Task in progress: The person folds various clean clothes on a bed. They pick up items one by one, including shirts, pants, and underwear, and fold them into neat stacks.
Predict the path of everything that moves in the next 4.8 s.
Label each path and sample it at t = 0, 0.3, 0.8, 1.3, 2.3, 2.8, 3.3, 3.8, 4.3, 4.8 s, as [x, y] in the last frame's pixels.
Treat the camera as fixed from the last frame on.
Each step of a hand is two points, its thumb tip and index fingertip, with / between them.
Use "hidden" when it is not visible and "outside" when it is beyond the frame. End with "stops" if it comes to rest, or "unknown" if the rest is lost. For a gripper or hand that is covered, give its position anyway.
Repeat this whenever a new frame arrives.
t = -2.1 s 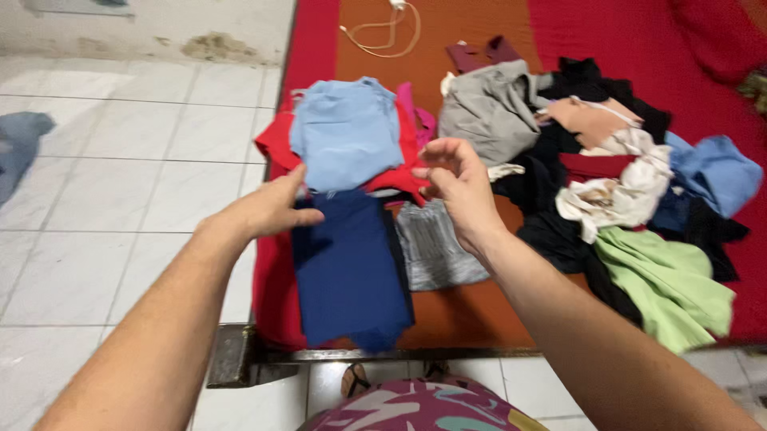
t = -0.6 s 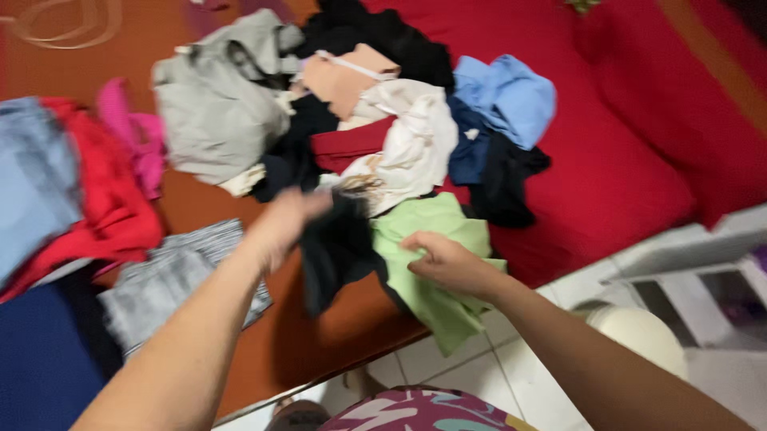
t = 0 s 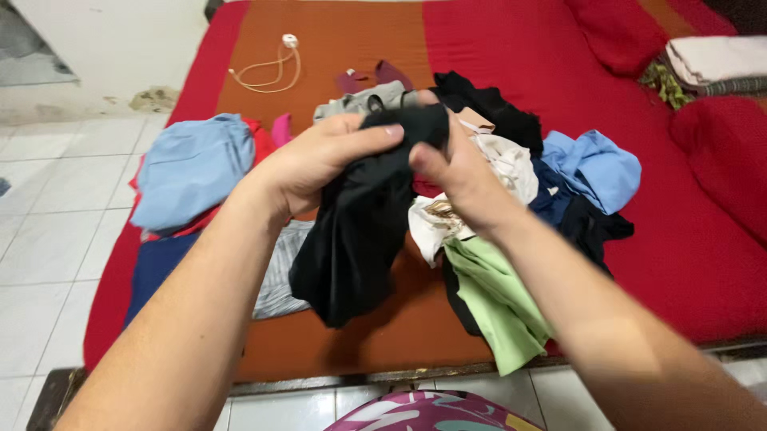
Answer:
black top with gold ornament: [357, 221] [360, 279] [336, 252] [377, 275] [381, 311] [381, 315] [363, 304] [327, 265] [363, 348] [369, 294]
left hand: [392, 126]/[409, 136] [332, 287]/[355, 242] [160, 236]/[170, 218] [284, 351]/[294, 344] [323, 370]/[323, 359] [338, 357]/[316, 357] [284, 333]/[287, 331] [188, 227]/[159, 217] [350, 229]/[346, 188] [323, 272]/[328, 258]
right hand: [414, 149]/[409, 104] [418, 102]/[425, 124] [483, 83]/[486, 93] [457, 244]/[460, 246] [457, 355]/[456, 352] [444, 348]/[444, 347] [447, 299]/[444, 286] [426, 252]/[405, 243] [355, 266]/[357, 258] [358, 251]/[361, 245]

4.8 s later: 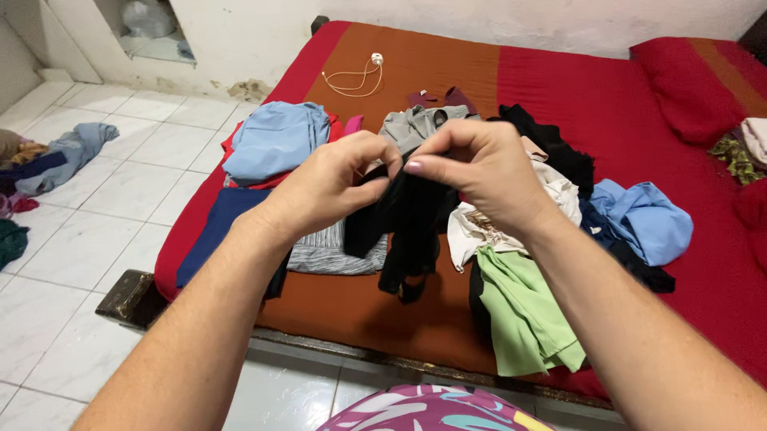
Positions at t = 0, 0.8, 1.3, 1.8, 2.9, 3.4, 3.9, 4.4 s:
black top with gold ornament: [407, 227] [405, 219] [378, 200] [358, 196] [271, 146] stops
white printed T-shirt: [509, 221] [509, 221] [509, 221] [509, 221] [509, 221] [509, 221] [509, 221] [534, 193]
left hand: [382, 187]/[390, 175] [351, 190]/[331, 187] [354, 123]/[384, 121] [303, 118]/[338, 123] [236, 122]/[249, 128] [260, 147]/[267, 142] [342, 189]/[353, 190] [425, 224]/[431, 224]
right hand: [416, 165]/[418, 164] [466, 146]/[470, 141] [431, 54]/[430, 50] [363, 95]/[333, 129] [290, 127]/[299, 127] [311, 170]/[310, 178] [406, 189]/[404, 194] [476, 247]/[478, 240]

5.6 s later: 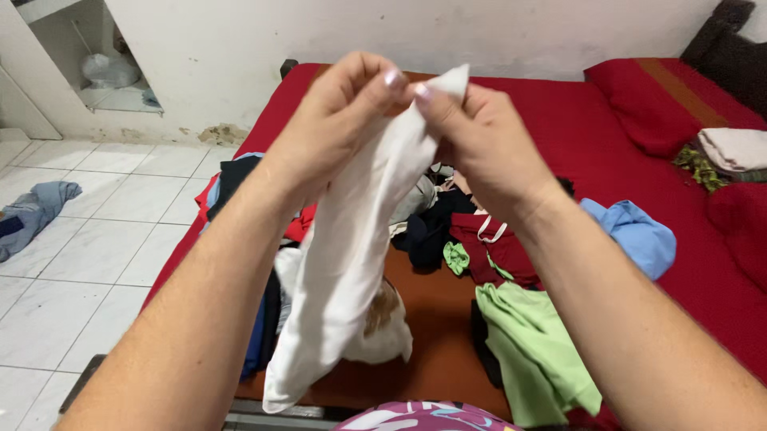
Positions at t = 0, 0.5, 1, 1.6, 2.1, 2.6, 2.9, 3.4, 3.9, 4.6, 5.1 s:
white printed T-shirt: [348, 251] outside outside outside [332, 412] outside outside outside outside outside outside
left hand: [393, 71]/[403, 79] [256, 368]/[294, 294] outside/[390, 407] [216, 401]/[221, 378] [171, 284]/[190, 285] outside outside outside outside outside outside/[70, 401]
right hand: [425, 92]/[398, 101] [232, 270]/[248, 225] [407, 386]/[406, 398] [759, 370]/[699, 357] [552, 278]/[525, 268] [494, 377]/[441, 360] outside outside [595, 380]/[529, 374] outside/[602, 323] [454, 343]/[422, 334]

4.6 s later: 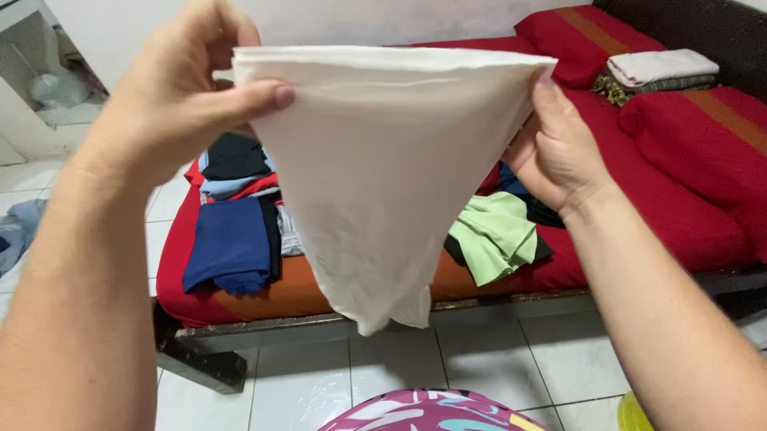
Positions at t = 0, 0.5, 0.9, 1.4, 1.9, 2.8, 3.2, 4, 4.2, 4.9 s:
white printed T-shirt: [378, 174] [386, 257] [382, 318] [313, 296] [276, 253] [197, 141] [217, 113] [236, 138] stops
left hand: [287, 97]/[271, 60] [252, 166]/[262, 136] [371, 287]/[402, 272] [295, 263]/[324, 260] [138, 237]/[185, 236] [112, 114]/[123, 92] [134, 56]/[133, 47] [192, 172]/[201, 164] [189, 162]/[192, 149] [273, 168]/[285, 163]
right hand: [546, 72]/[499, 68] [437, 93]/[422, 109] [442, 191]/[414, 240] [386, 233]/[374, 248] [288, 154]/[282, 168] [232, 110]/[225, 97] [220, 48]/[222, 50] [257, 149]/[259, 152] [257, 151]/[258, 151] [327, 175]/[324, 178]

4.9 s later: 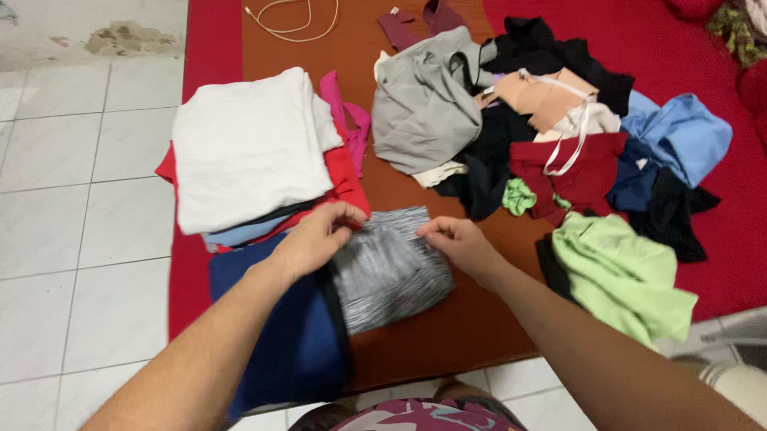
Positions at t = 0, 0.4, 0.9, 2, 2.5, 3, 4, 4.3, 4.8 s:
dark red strappy top: [569, 174] [569, 174] [569, 174] [571, 223] [503, 162] [459, 168] [466, 250] [491, 295] [474, 293]
left hand: [345, 235]/[362, 221] [468, 257]/[478, 246] [523, 225]/[531, 217] [670, 155]/[648, 157] [424, 210]/[411, 191] [295, 133]/[265, 116] [470, 297]/[433, 221] [492, 311]/[487, 284] [485, 287]/[463, 253]
right hand: [428, 238]/[420, 239] [539, 234]/[528, 235] [577, 295]/[584, 253] [681, 133]/[653, 148] [625, 170]/[656, 147] [673, 77]/[655, 79] [548, 216]/[545, 189] [574, 259]/[571, 238] [650, 276]/[635, 272]

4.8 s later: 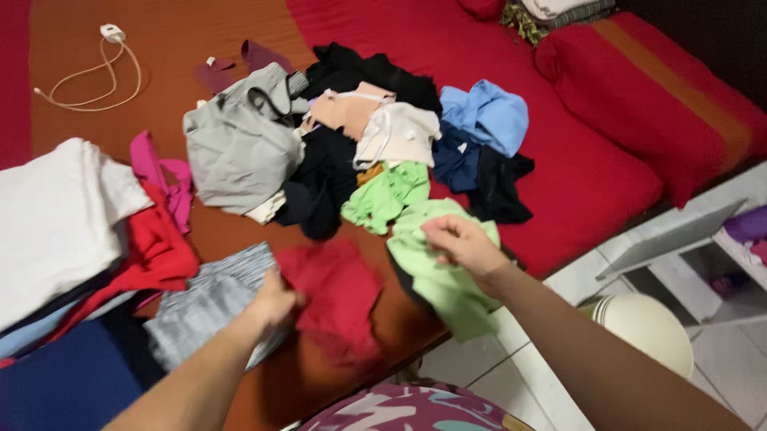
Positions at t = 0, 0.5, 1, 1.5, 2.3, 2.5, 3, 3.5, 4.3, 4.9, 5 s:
light green collared top: [446, 266] [461, 252] [469, 247] [494, 181] [608, 213] [734, 342] outside outside outside outside outside
dark charcoal garment: [407, 285] [501, 252] [495, 244] [512, 169] [520, 197] [520, 197] [520, 197] hidden hidden hidden hidden
left hand: [312, 290]/[291, 263] [409, 241]/[400, 228] [448, 229]/[424, 229] [446, 147]/[445, 153] [514, 155]/[501, 143] [551, 249]/[483, 158] [714, 286]/[710, 242] [656, 413]/[620, 341] outside/[505, 368] outside outside
right hand: [432, 232]/[425, 232] [494, 215]/[493, 215] [496, 238]/[493, 241] [528, 146]/[535, 137] [657, 40]/[581, 57] outside/[701, 118] [766, 263]/[656, 260] outside/[747, 339] outside/[758, 167] outside outside

